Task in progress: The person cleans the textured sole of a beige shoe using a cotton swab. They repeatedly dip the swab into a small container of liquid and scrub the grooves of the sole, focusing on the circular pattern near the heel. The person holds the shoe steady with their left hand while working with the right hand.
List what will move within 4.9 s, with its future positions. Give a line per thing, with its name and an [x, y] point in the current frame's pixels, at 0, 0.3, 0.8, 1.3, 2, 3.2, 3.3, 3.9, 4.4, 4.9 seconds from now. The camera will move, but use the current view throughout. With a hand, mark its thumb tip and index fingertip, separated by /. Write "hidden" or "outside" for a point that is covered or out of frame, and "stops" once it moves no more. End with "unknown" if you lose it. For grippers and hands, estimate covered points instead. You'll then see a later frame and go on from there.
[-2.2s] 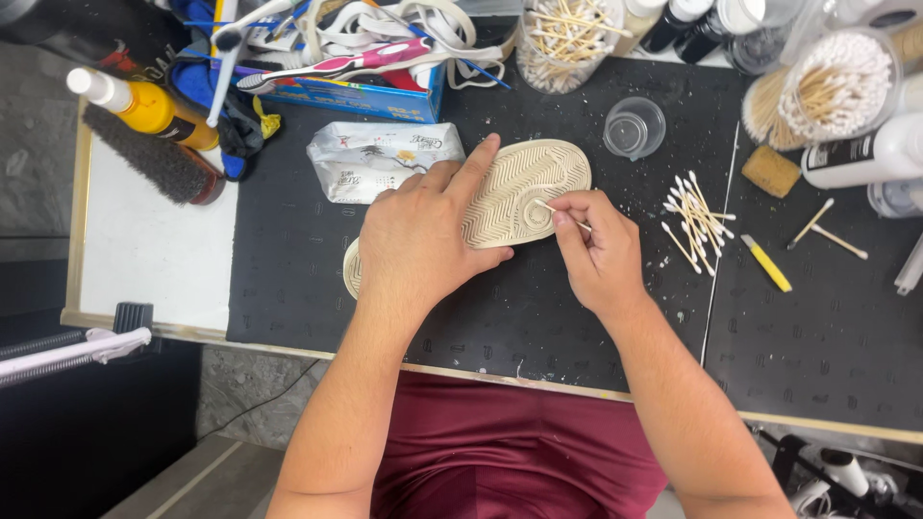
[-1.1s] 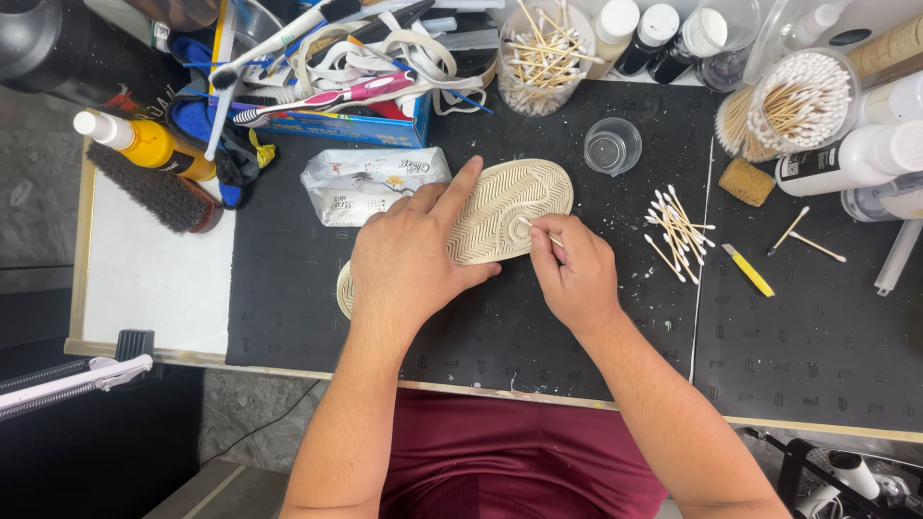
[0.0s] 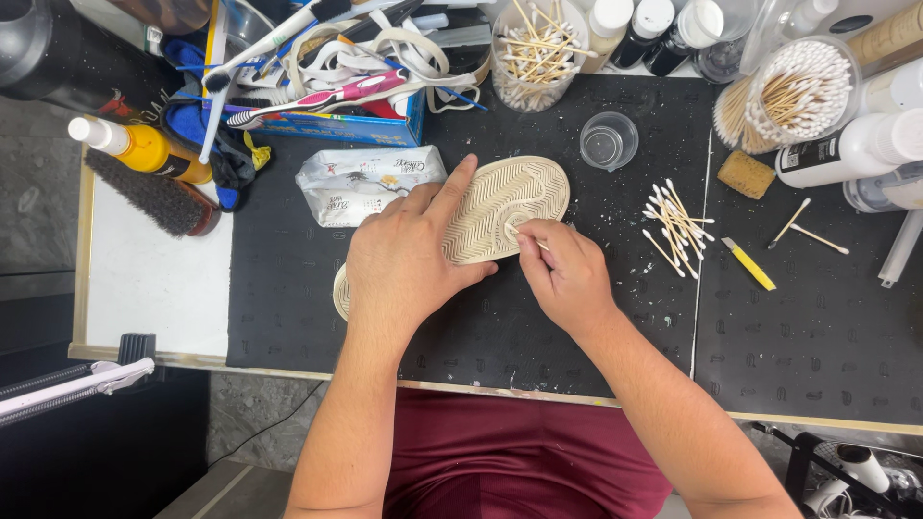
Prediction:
wooden cotton swab: [529, 238] [536, 228] [530, 235] [537, 231] [607, 134] [553, 229] [546, 231] [538, 225] [536, 230] [532, 232]
right hand: [526, 236]/[528, 228] [527, 234]/[528, 226] [527, 232]/[527, 226] [534, 227]/[533, 221] [608, 138]/[617, 139] [547, 226]/[549, 216] [540, 229]/[542, 219] [531, 227]/[534, 219] stops

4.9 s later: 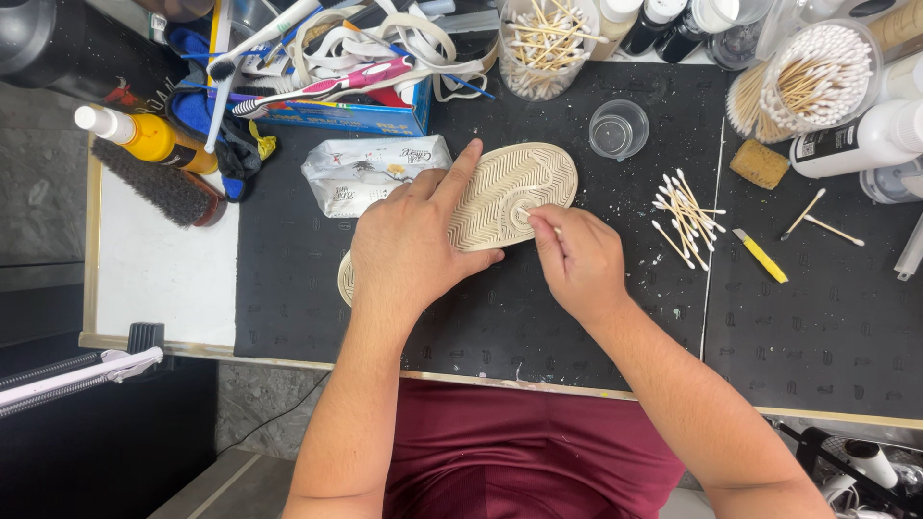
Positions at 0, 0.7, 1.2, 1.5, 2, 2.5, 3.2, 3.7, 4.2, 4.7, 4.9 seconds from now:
wooden cotton swab: [541, 221] [548, 213] [542, 227] [545, 214] [541, 220] [542, 220] [545, 219] [551, 203] [543, 204] [533, 210] [535, 206]

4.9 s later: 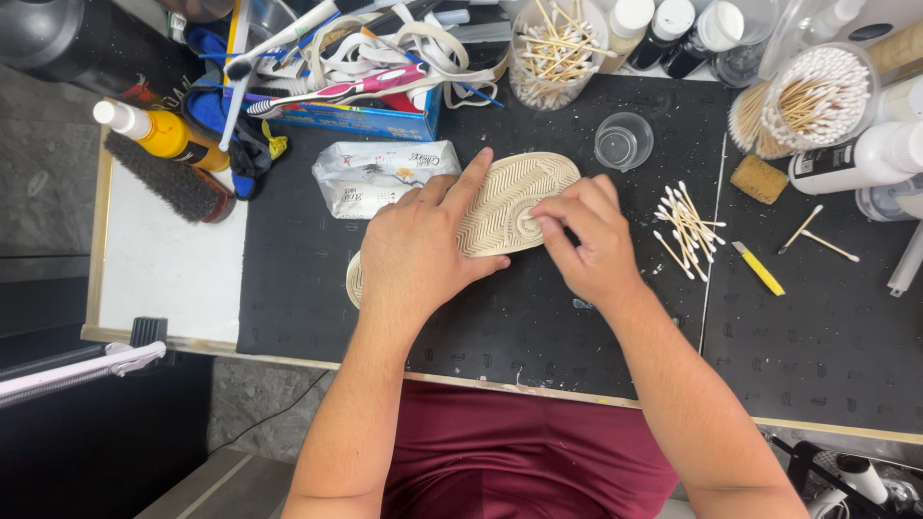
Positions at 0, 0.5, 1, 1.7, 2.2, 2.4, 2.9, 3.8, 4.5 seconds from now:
wooden cotton swab: [541, 215] [543, 215] [546, 210] [548, 212] [578, 188] [632, 150] [629, 152] [560, 210] [559, 208]
right hand: [546, 216]/[540, 210] [541, 218]/[538, 210] [544, 218]/[539, 212] [544, 218]/[540, 213] [573, 194]/[571, 190] [629, 153]/[631, 151] [621, 157]/[621, 154] [552, 217]/[555, 211] [551, 214]/[553, 209]

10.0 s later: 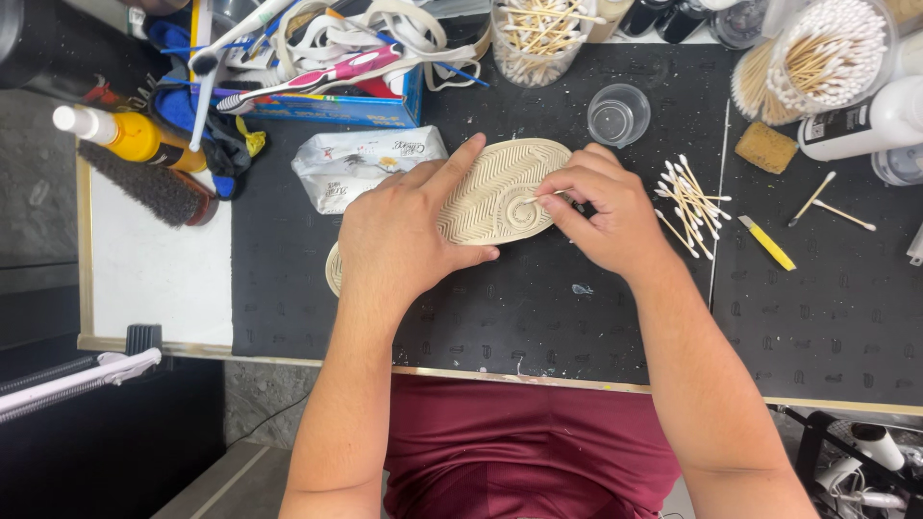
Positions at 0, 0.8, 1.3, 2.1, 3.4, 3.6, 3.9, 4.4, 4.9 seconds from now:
wooden cotton swab: [548, 196] [543, 192] [543, 193] [555, 195] [628, 117] [619, 119] [631, 115] [566, 207] [566, 208]
right hand: [543, 202]/[542, 194] [542, 199]/[542, 188] [539, 199]/[539, 190] [551, 203]/[550, 195] [623, 122]/[634, 120] [616, 126]/[624, 122] [630, 124]/[639, 120] [577, 209]/[579, 196] [555, 217]/[555, 207]

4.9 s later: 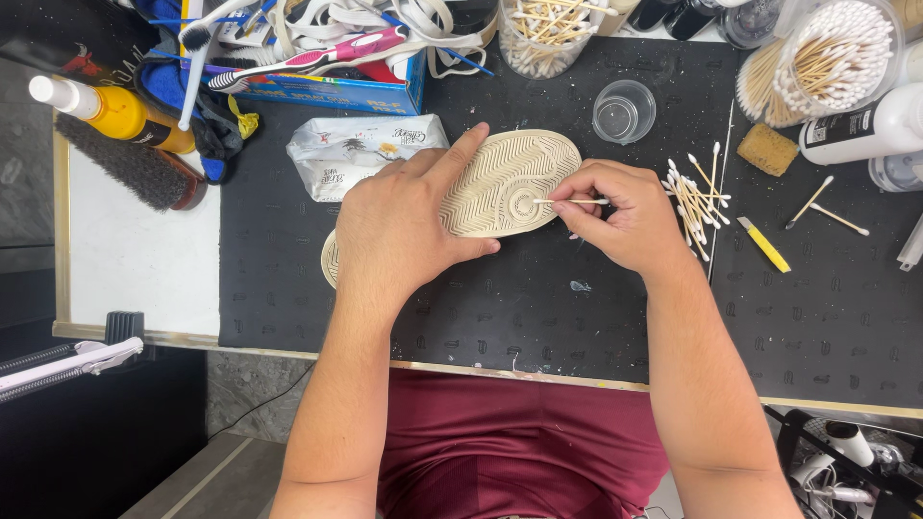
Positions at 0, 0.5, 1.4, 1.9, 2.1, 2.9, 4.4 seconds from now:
wooden cotton swab: [570, 200] [567, 196] [565, 197] [563, 193] [562, 192] [561, 196] [588, 174]
right hand: [558, 209]/[558, 199] [554, 205]/[558, 200] [552, 203]/[556, 198] [551, 202]/[556, 197] [550, 200]/[555, 195] [549, 202]/[552, 198] [571, 178]/[573, 173]

